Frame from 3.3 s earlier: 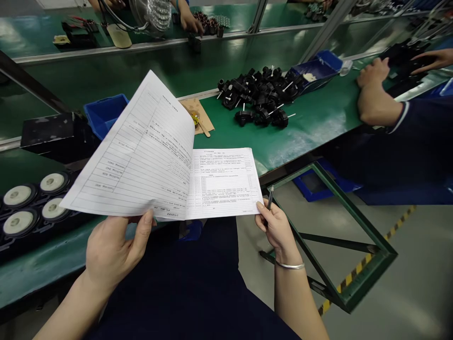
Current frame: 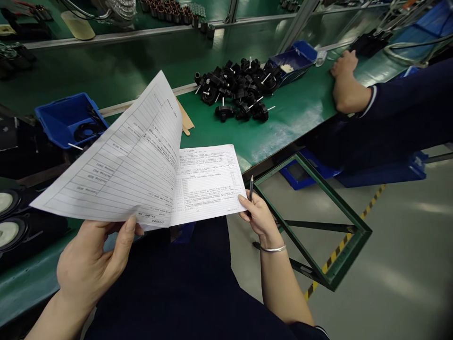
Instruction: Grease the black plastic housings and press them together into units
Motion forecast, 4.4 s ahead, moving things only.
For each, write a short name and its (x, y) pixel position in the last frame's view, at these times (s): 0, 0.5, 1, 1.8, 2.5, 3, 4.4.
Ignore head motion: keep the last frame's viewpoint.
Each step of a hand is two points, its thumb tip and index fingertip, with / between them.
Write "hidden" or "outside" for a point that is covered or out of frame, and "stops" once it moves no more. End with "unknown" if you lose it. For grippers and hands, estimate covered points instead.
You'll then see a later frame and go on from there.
clipboard with printed sheets: (178, 182) (179, 182) (180, 182) (180, 181) (178, 183) (185, 182) (206, 184)
dark pen: (251, 192) (250, 193) (251, 192) (252, 192) (253, 193) (259, 195) (275, 205)
left hand: (133, 221)/(128, 220) (138, 220)/(132, 223) (138, 221)/(133, 217) (143, 222)/(139, 222) (144, 224)/(140, 229) (146, 225)/(142, 228) (181, 206)/(183, 203)
right hand: (240, 196)/(236, 198) (240, 196)/(236, 198) (240, 196)/(237, 198) (239, 195)/(235, 194) (240, 196)/(236, 193) (245, 198)/(241, 195) (258, 206)/(253, 199)

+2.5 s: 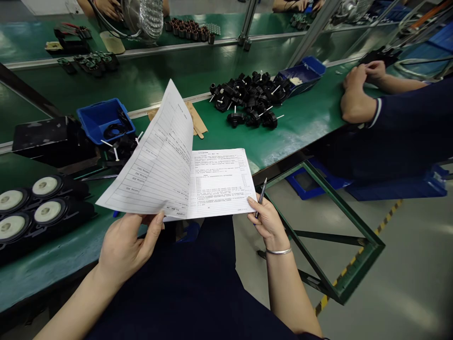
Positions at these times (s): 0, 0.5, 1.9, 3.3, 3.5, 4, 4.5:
clipboard with printed sheets: (191, 181) (197, 181) (216, 184) (216, 188) (215, 188) (207, 187) (196, 186)
dark pen: (261, 196) (267, 199) (283, 209) (293, 214) (294, 213) (290, 210) (280, 203)
left hand: (161, 215)/(157, 219) (163, 216)/(159, 219) (193, 202)/(196, 199) (181, 214)/(186, 211) (179, 215)/(184, 212) (169, 216)/(171, 214) (154, 216)/(154, 213)
right hand: (248, 199)/(243, 196) (253, 200)/(249, 198) (266, 208)/(260, 202) (273, 216)/(267, 204) (274, 215)/(267, 206) (269, 212)/(263, 203) (261, 207)/(255, 200)

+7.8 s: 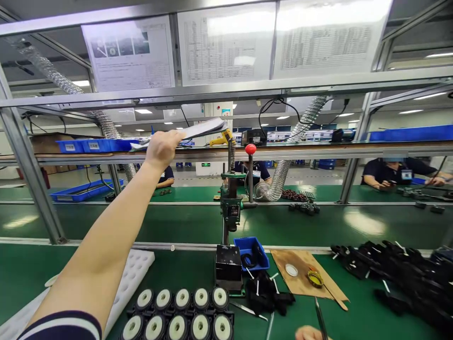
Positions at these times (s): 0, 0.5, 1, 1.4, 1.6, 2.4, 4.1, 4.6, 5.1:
clipboard with printed sheets: (190, 133) (191, 144) (191, 145) (191, 145) (191, 145) (191, 145) (191, 145) (191, 145) hidden
left hand: (176, 139)/(185, 136) (195, 148)/(198, 149) (200, 152)/(193, 150) (202, 194)/(198, 177) (225, 319)/(228, 294) outside/(260, 335) (183, 140)/(178, 140) unknown

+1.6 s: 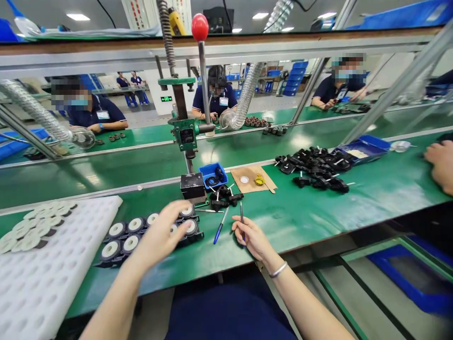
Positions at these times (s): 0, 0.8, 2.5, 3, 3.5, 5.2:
dark pen: (242, 219) (242, 229) hidden hidden hidden hidden
blue-capped pen: (221, 225) (225, 215) hidden hidden hidden hidden
left hand: (189, 220)/(191, 205) (220, 229)/(222, 219) (79, 17)/(70, 18) unknown
right hand: (238, 223)/(235, 219) (237, 219)/(234, 229) unknown

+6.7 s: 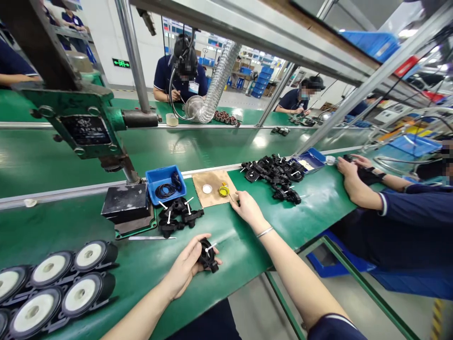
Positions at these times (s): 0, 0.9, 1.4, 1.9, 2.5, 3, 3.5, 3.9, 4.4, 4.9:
small wooden-handled brush: (228, 192) (230, 191) (237, 183) (237, 184) (235, 191) (226, 186) (235, 190) (224, 186) (211, 187) (224, 186)
left hand: (201, 242)/(210, 238) (208, 247)/(212, 239) (208, 248)/(213, 240) (209, 249)/(213, 241) (209, 249)/(214, 241) (209, 248)/(214, 241) (205, 246)/(212, 236) stops
right hand: (234, 200)/(236, 197) (228, 198)/(228, 199) (239, 191)/(239, 193) (239, 192)/(239, 195) (238, 203)/(236, 205) (228, 195)/(227, 198) (243, 197)/(240, 194) (222, 180)/(219, 185) (209, 179)/(212, 187) (231, 174)/(230, 180)

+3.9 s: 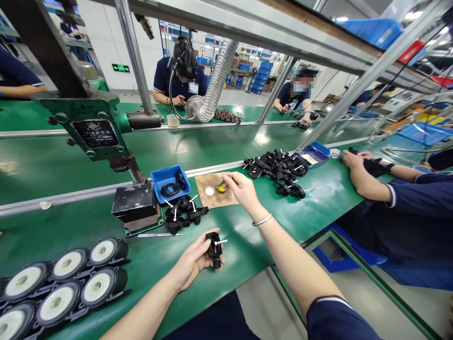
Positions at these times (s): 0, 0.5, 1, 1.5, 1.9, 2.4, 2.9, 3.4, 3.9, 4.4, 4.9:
black plastic housing with white pin: (214, 248) (214, 250) (213, 249) (214, 249) (214, 250) (215, 250) (211, 247) (206, 256) (208, 263) (208, 267) (211, 274)
small wooden-handled brush: (226, 183) (214, 185) (227, 184) (234, 188) (235, 187) (234, 189) (246, 193) (233, 226) (230, 235) (232, 241) (237, 248)
left hand: (210, 239)/(218, 231) (210, 238)/(219, 235) (211, 238)/(219, 235) (213, 239)/(219, 235) (214, 241)/(219, 236) (213, 241)/(219, 236) (205, 236)/(217, 236) (198, 238)/(221, 252) (198, 242)/(222, 258) (198, 246)/(222, 262) (205, 260)/(214, 257)
right hand: (224, 177)/(222, 182) (212, 177)/(215, 184) (233, 172)/(233, 177) (247, 178)/(243, 180) (253, 179)/(249, 182) (245, 187)/(246, 185) (258, 192)/(256, 190) (245, 221)/(239, 222) (241, 232)/(237, 233) (240, 242)/(233, 240) (242, 246)/(238, 244)

